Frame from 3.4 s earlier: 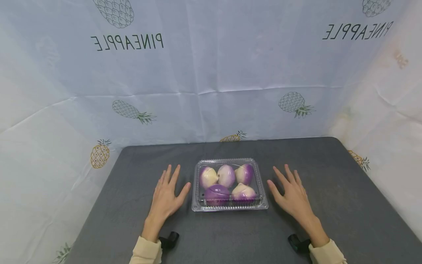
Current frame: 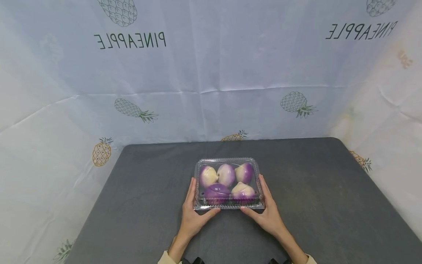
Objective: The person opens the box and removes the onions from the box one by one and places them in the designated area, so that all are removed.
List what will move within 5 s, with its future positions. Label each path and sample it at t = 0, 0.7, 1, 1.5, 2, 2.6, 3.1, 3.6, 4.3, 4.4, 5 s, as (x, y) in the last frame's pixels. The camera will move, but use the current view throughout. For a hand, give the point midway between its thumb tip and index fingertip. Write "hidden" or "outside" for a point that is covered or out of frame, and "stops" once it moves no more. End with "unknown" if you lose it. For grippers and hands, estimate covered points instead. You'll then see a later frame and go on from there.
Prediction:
left hand: (206, 196) (201, 194) (200, 194) stops
right hand: (252, 193) (254, 192) (254, 192) (256, 192) (256, 191) (257, 191) (258, 190) (261, 191) (263, 192) (261, 195) (257, 210)

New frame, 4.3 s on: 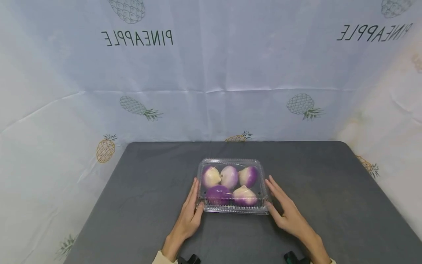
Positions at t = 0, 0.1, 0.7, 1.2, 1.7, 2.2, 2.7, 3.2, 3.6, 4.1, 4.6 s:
left hand: (200, 193) (199, 193) (197, 200) (189, 217) (187, 217) (200, 206) (203, 205) stops
right hand: (267, 195) (265, 198) (261, 213) (263, 212) (265, 198) (267, 185) (268, 169) (276, 158) (271, 153) (267, 141) (262, 143)

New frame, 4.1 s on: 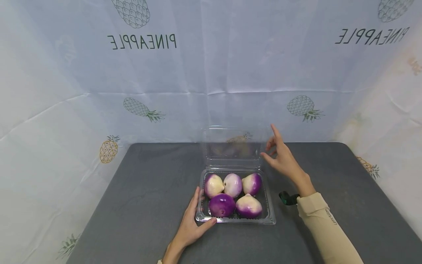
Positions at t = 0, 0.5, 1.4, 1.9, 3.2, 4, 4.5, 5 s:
right hand: (268, 142) (263, 144) (261, 153) (259, 157) (259, 168) (255, 183) stops

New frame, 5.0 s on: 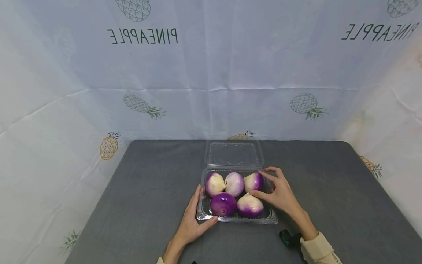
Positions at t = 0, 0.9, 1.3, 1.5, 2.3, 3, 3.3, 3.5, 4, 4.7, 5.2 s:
purple and cream onion: (254, 183) (254, 180) (254, 180) (254, 180) (261, 176) (274, 172) (279, 170) (281, 169) (286, 170) (287, 173) (287, 174)
right hand: (257, 184) (256, 182) (255, 183) (254, 183) (258, 178) (271, 173) (276, 171) (280, 170) (285, 171) stops

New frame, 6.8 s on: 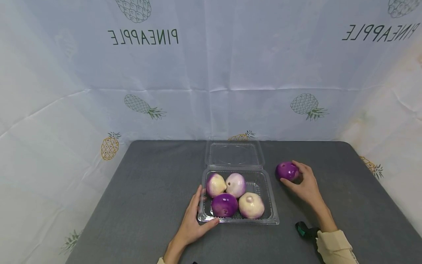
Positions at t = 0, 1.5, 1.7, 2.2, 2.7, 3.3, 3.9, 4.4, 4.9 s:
right hand: (290, 173) (263, 177) (251, 182) (239, 186) (238, 186) (235, 188) (235, 187) (236, 186) (242, 182)

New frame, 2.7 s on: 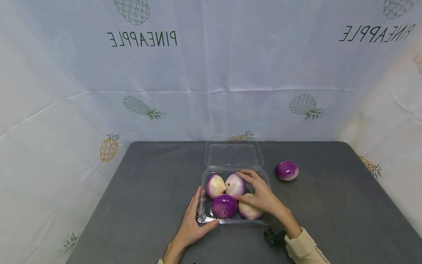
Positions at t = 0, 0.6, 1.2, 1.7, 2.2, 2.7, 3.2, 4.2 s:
pale lilac and white onion: (235, 186) (236, 186) (236, 186) (236, 185) (241, 181) (251, 177) (263, 174) (299, 166)
right hand: (237, 187) (234, 188) (234, 188) (235, 187) (241, 182) (253, 179) (264, 176) (304, 167)

